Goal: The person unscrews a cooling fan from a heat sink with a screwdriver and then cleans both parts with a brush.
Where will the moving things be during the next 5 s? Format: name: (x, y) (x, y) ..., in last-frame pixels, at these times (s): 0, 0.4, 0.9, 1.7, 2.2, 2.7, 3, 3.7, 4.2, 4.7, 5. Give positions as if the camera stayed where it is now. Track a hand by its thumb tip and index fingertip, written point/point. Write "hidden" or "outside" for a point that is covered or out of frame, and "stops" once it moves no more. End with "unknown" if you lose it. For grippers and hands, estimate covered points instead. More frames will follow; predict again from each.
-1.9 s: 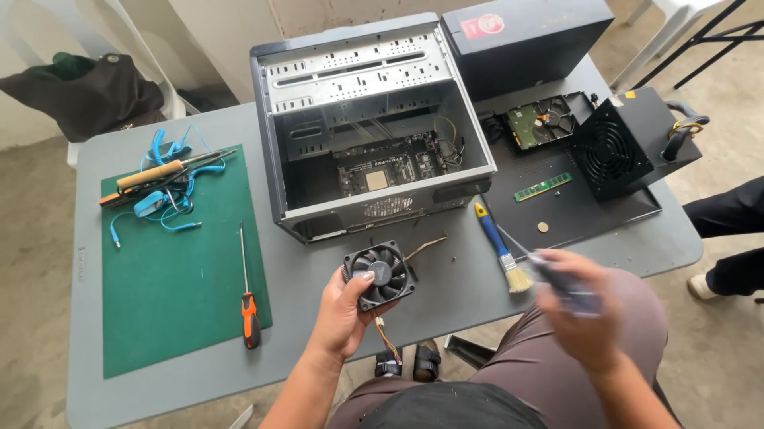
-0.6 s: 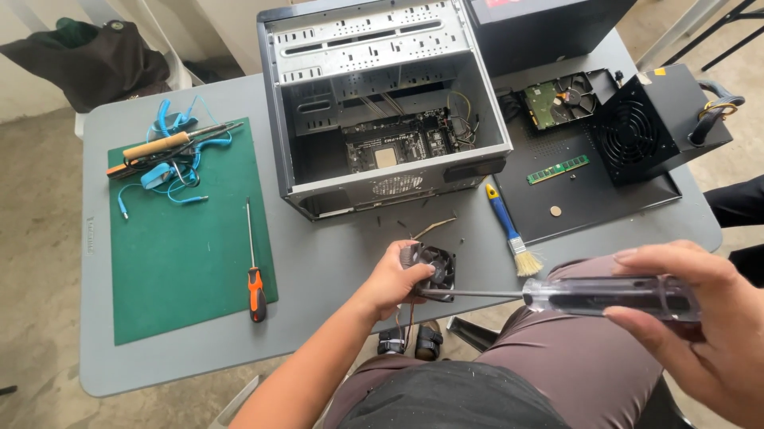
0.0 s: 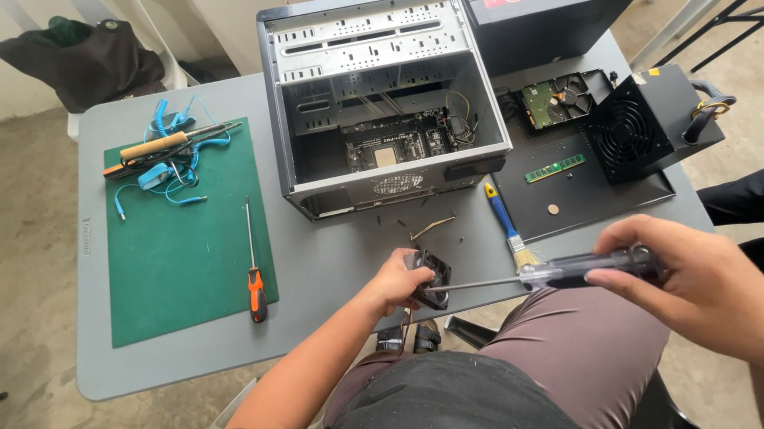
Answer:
black cooling fan on heat sink: (429, 279) (425, 277) (424, 284) (431, 288) (431, 289) (413, 280) (402, 276) (384, 257) (440, 312) (364, 316) (373, 294)
long screwdriver with clear and black handle: (540, 276) (534, 280) (528, 275) (530, 276) (527, 280) (524, 309) (519, 326) (508, 351) (544, 287) (510, 268) (486, 251)
left hand: (431, 273)/(419, 257) (428, 271)/(418, 257) (426, 275)/(417, 264) (432, 278)/(426, 269) (432, 280)/(423, 268) (415, 277)/(404, 260) (407, 277)/(392, 255) (388, 256)/(372, 237) (437, 302)/(439, 270) (365, 305)/(365, 303) (371, 282)/(351, 281)
right hand: (598, 279)/(603, 255) (580, 269)/(581, 271) (583, 283)/(573, 246) (585, 283)/(574, 264) (566, 266)/(571, 260) (577, 329)/(575, 309) (564, 361)/(570, 316) (550, 368)/(545, 383) (503, 324)/(526, 322) (519, 295)/(522, 275) (494, 274)/(498, 254)

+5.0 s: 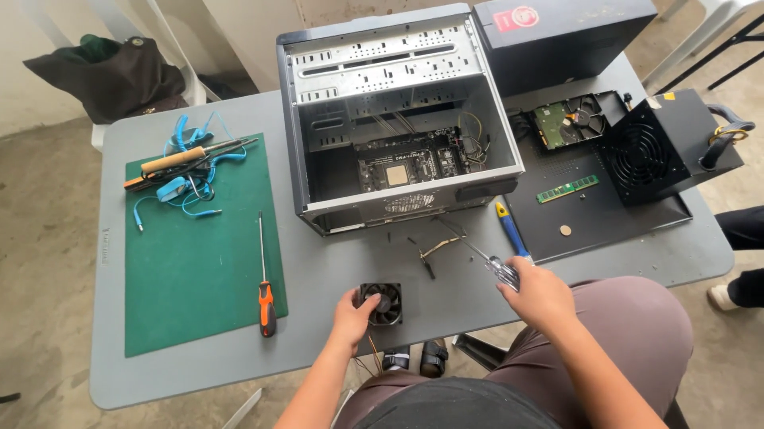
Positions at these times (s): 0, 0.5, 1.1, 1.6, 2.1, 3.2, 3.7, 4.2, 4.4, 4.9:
black cooling fan on heat sink: (381, 304) (384, 301) (382, 300) (382, 300) (382, 300) (387, 292) stops
long screwdriver with clear and black handle: (494, 265) (519, 319) (510, 341) (507, 341) (512, 352) (382, 254) (371, 259) (358, 265) stops
left hand: (379, 292)/(360, 290) (375, 301)/(357, 294) (384, 272)/(390, 265) (382, 273)/(388, 276) (378, 295)/(383, 299) (389, 321)/(364, 266) (396, 323)/(369, 270) (396, 322)/(373, 275) stops
right hand: (503, 288)/(507, 268) (534, 351)/(532, 322) (536, 375)/(523, 342) (535, 378)/(522, 344) (541, 384)/(523, 351) (403, 243)/(414, 219) (386, 248)/(395, 226) (365, 262)/(365, 237) (376, 266)/(361, 246) (368, 293)/(352, 246)

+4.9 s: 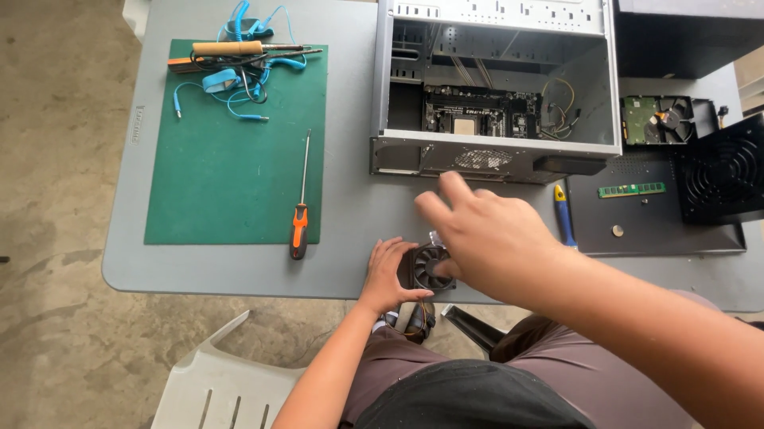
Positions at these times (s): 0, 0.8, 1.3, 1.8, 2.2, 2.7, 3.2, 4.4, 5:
black cooling fan on heat sink: (432, 267) (430, 269) (426, 271) (423, 271) (423, 271) (415, 276) (431, 267) stops
long screwdriver with clear and black handle: (437, 237) hidden hidden hidden hidden hidden (479, 250) (633, 272) (604, 258)
left hand: (432, 298)/(417, 246) (431, 298)/(417, 246) (432, 293)/(416, 248) (432, 298)/(414, 246) (432, 298)/(415, 247) (433, 297)/(414, 246) (437, 293)/(414, 246) (476, 243)/(462, 231) (470, 256)/(458, 243)
right hand: (445, 271)/(441, 217) (451, 238)/(452, 226) (466, 253)/(434, 236) (442, 238)/(455, 236) (436, 234)/(462, 237) (437, 256)/(434, 248) (457, 256)/(474, 238) (747, 269)/(692, 268) (708, 245)/(665, 252)

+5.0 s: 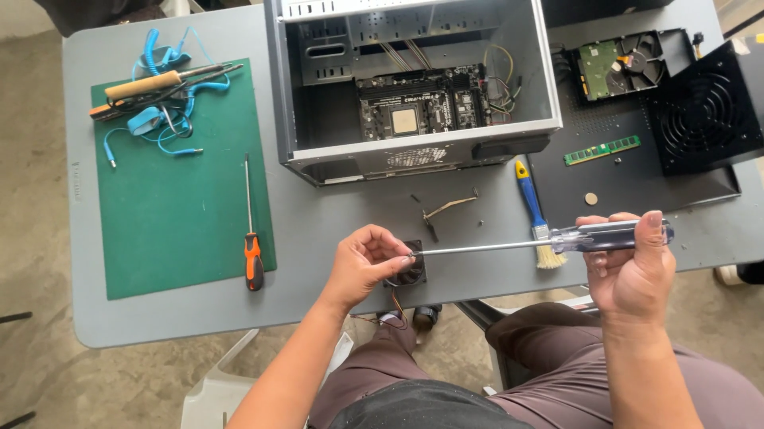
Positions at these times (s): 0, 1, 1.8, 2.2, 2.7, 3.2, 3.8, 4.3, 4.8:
long screwdriver with clear and black handle: (552, 241) (502, 243) (465, 224) (435, 229) (430, 236) (438, 231) (436, 232) (427, 240) (430, 238)
left hand: (409, 262)/(394, 250) (394, 277)/(391, 268) (408, 295)/(400, 245) (408, 297)/(400, 243) (409, 294)/(397, 232) (414, 291)/(397, 237) stops
right hand: (655, 213)/(614, 225) (579, 201)/(556, 216) (491, 195)/(488, 198) (445, 233)/(449, 209) (453, 241)/(445, 219) (445, 215)/(482, 222) (464, 234)/(457, 218) (439, 241)/(462, 238) (421, 259)/(442, 201)

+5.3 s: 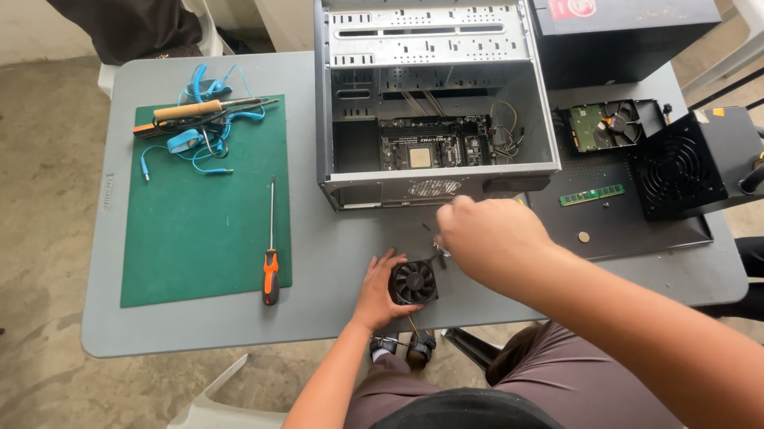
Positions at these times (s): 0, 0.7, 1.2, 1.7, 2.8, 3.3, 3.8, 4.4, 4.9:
black cooling fan on heat sink: (414, 282) (411, 284) (411, 283) (414, 283) (432, 278) stops
long screwdriver with clear and black handle: (443, 244) (443, 248) (453, 252) (475, 263) (626, 322) (619, 323) (534, 298) (531, 303) (544, 262)
small black screw: hidden hidden hidden hidden hidden hidden hidden (385, 253) (414, 229)
left hand: (422, 311)/(405, 262) (423, 312)/(405, 263) (423, 312)/(405, 262) (424, 312)/(405, 262) (432, 234)/(444, 232) (436, 253)/(440, 251) (363, 268)/(364, 268) (361, 263)/(363, 263) (398, 240)/(386, 238)
right hand: (459, 238)/(466, 233) (456, 249)/(462, 225) (465, 259)/(455, 231) (475, 263)/(485, 248) (707, 336)/(705, 329) (703, 338)/(702, 331) (567, 287)/(565, 287) (560, 285)/(552, 289) (599, 253)/(617, 240)

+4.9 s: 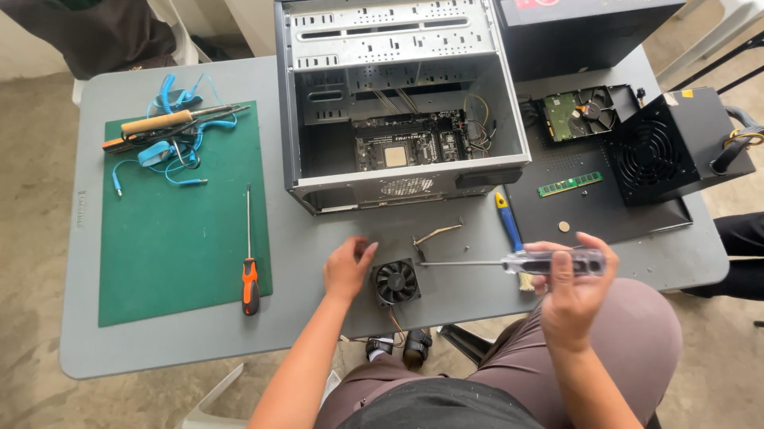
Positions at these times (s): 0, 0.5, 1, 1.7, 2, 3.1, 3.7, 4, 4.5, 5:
long screwdriver with clear and black handle: (512, 263) (462, 257) (427, 248) (415, 248) (412, 257) (414, 237) (424, 252) (416, 242) (431, 239) (420, 241)
small black screw: (362, 243) (324, 261) stops
left hand: (375, 245)/(364, 244) (402, 315)/(383, 263) (402, 317)/(383, 265) (403, 318)/(385, 267) (403, 317)/(385, 265) (420, 261)/(417, 261) (418, 261)/(419, 253) (421, 255)/(414, 252) (424, 256)/(417, 244) (413, 252)/(407, 253)
right hand: (565, 252)/(583, 237) (476, 249)/(496, 229) (433, 237)/(451, 212) (408, 247)/(441, 230) (394, 271)/(437, 239) (400, 256)/(432, 228) (437, 249)/(422, 248) (391, 260)/(392, 216) (405, 254)/(414, 211) (392, 258)/(411, 214)

